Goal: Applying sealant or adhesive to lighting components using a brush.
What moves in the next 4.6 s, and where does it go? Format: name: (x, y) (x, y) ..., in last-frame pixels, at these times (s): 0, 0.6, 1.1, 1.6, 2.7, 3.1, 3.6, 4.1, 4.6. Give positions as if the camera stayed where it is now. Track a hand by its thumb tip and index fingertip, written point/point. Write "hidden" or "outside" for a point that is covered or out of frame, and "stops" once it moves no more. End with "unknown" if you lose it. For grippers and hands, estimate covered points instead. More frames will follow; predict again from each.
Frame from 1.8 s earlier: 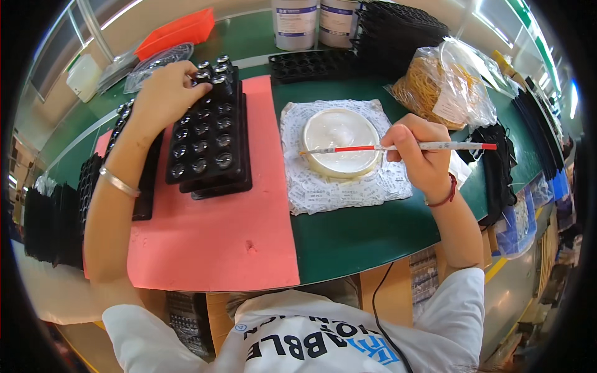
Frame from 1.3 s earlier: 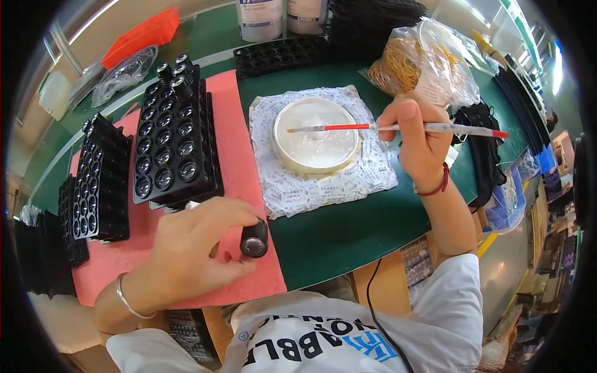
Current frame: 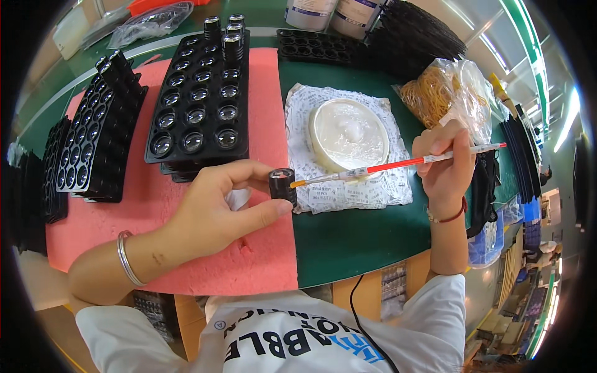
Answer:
thin red and clear brush: (401, 164) (401, 151) (394, 170) (393, 164) (406, 147) (408, 151) stops
black cylindrical lens barrel: (283, 186) (284, 189) (286, 188) (284, 189) (277, 187) (273, 205) (129, 151) (198, 145) (119, 47)
left hand: (285, 211)/(283, 188) (281, 207)/(282, 185) (282, 208)/(282, 188) (281, 210)/(282, 188) (270, 214)/(271, 183) (265, 236)/(263, 199) (119, 212)/(160, 130) (186, 175)/(211, 130) (104, 69)/(117, 45)
right hand: (468, 131)/(438, 153) (448, 118)/(423, 140) (467, 127)/(441, 154) (460, 131)/(429, 152) (460, 120)/(435, 138) stops

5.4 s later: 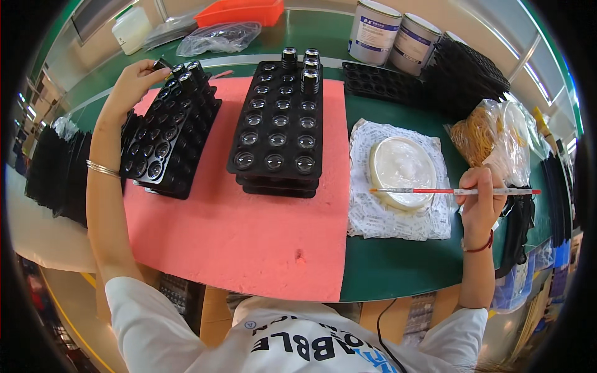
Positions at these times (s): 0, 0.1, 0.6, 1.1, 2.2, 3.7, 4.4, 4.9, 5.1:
thin red and clear brush: (455, 191) (455, 192) (456, 191) (478, 199) (455, 197) (454, 200) (453, 199) (456, 199) (460, 202)
black cylindrical lens barrel: (162, 67) (160, 70) (156, 76) (159, 75) (164, 71) (163, 80) (165, 78) (171, 77) (171, 77)
left hand: (166, 72)/(163, 73) (164, 76)/(161, 77) (163, 82)/(160, 79) (148, 79)/(153, 74) (164, 79)/(164, 75) (166, 89)/(163, 87) (165, 86)/(165, 83) (202, 70)/(196, 54) (262, 86)/(249, 71)
right hand: (486, 169)/(468, 185) (485, 169)/(467, 186) (480, 168)/(463, 185) (466, 180)/(455, 189) (472, 179)/(456, 190) (471, 180)/(457, 193) stops

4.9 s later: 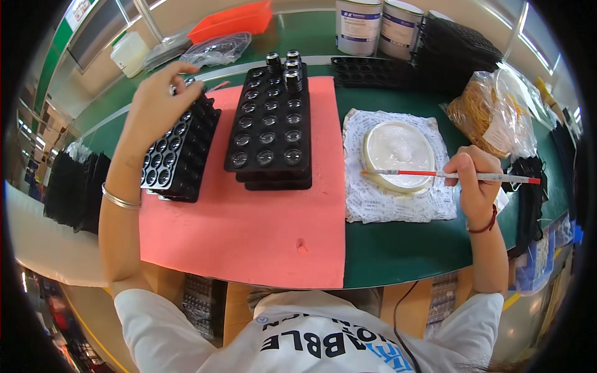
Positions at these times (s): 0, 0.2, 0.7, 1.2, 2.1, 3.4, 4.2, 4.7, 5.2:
thin red and clear brush: (451, 174) (455, 176) (472, 175) (478, 175) (439, 183) (443, 177) (444, 176) (449, 179) (441, 184)
black cylindrical lens barrel: (293, 82) (293, 82) (288, 80) (324, 168) (338, 196) (340, 198) (346, 214) (343, 210) (341, 205)
left hand: (196, 86)/(190, 72) (250, 92)/(238, 81) (285, 90)/(271, 78) (304, 175)/(303, 154) (336, 214)/(337, 197) (336, 216)/(337, 197) (340, 231)/(338, 210) (337, 228)/(336, 209) (336, 222)/(339, 203)
right hand: (460, 154)/(450, 170) (462, 155)/(452, 171) (477, 151)/(462, 164) (504, 157)/(478, 165) (505, 142)/(485, 164) (497, 132)/(478, 156) (478, 148)/(458, 163) (501, 134)/(479, 160) (503, 139)/(477, 167)

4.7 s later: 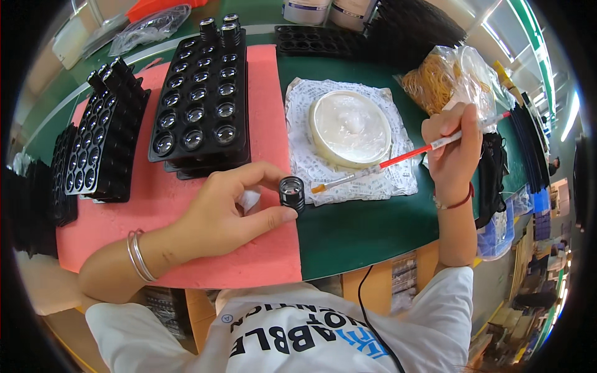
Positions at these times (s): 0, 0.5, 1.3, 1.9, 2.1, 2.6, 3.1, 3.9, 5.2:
thin red and clear brush: (413, 153) (405, 158) (405, 146) (398, 159) (400, 152) (420, 142) (422, 136) (443, 131) (422, 113)
black cylindrical lens barrel: (292, 194) (289, 188) (288, 187) (287, 190) (286, 189) (220, 210) (130, 121) (100, 80) (99, 80)
left hand: (287, 216)/(284, 193) (284, 208)/(286, 186) (285, 205)/(285, 180) (288, 212)/(282, 189) (288, 209)/(283, 185) (207, 247)/(184, 171) (93, 92)/(86, 90) (101, 93)/(87, 97) (103, 92)/(92, 100)
right hand: (473, 108)/(448, 134) (477, 113)/(446, 140) (471, 107)/(444, 130) (467, 116)/(436, 139) (467, 110)/(437, 133) (478, 109)/(457, 131) (479, 107)/(457, 126) (471, 102)/(444, 123) (451, 85)/(428, 106)

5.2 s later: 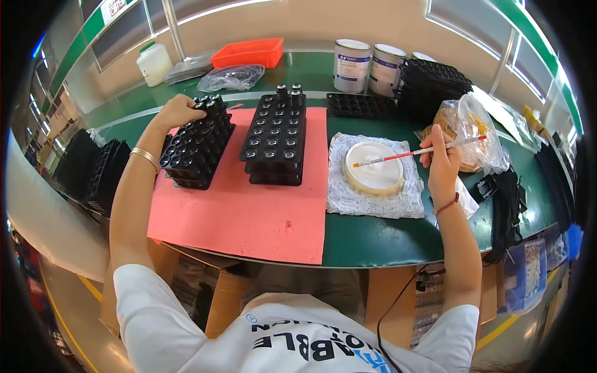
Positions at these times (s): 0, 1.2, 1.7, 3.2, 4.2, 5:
thin red and clear brush: (420, 151) (434, 156) (442, 160) (454, 149) (443, 159) (423, 167)
black cylindrical lens barrel: (200, 104) hidden hidden hidden (214, 108) (214, 108)
black cylindrical lens barrel: (282, 92) (276, 90) hidden hidden (265, 202) (314, 188)
left hand: (202, 114)/(190, 116) (274, 92)/(272, 83) (272, 88)/(269, 86) (292, 61)/(285, 66) (250, 217)/(256, 197) (312, 201)/(316, 187)
right hand: (438, 126)/(425, 146) (447, 135)/(432, 150) (444, 140)/(432, 151) (446, 127)/(440, 147) (462, 140)/(443, 154) (456, 137)/(441, 158)

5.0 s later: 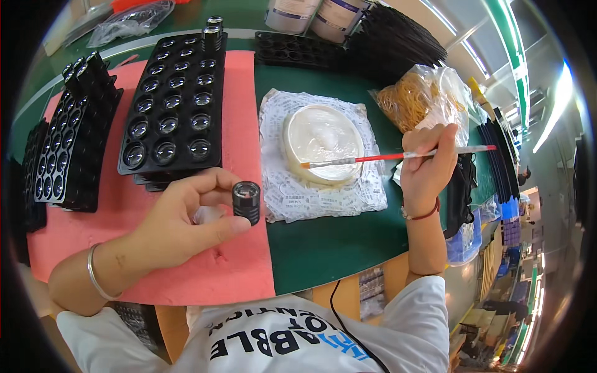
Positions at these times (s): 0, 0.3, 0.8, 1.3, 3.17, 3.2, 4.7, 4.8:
thin red and clear brush: (399, 156) (383, 152) (384, 178) (371, 187) (367, 169) (367, 166) (373, 178) (373, 179)
black cylindrical lens barrel: (246, 202) (250, 210) (251, 201) (251, 205) (254, 210) (256, 213) (261, 227) (261, 226)
left hand: (248, 226)/(247, 193) (247, 234)/(252, 204) (250, 223)/(251, 196) (250, 230)/(251, 201) (250, 236)/(252, 204) (250, 235)/(252, 205) (258, 253)/(255, 223) (258, 252)/(254, 223)
right hand: (452, 129)/(428, 151) (444, 121)/(421, 144) (439, 124)/(422, 149) (428, 130)/(411, 157) (435, 138)/(405, 161) (435, 138)/(405, 160) (435, 129)/(410, 162) (435, 131)/(410, 163)

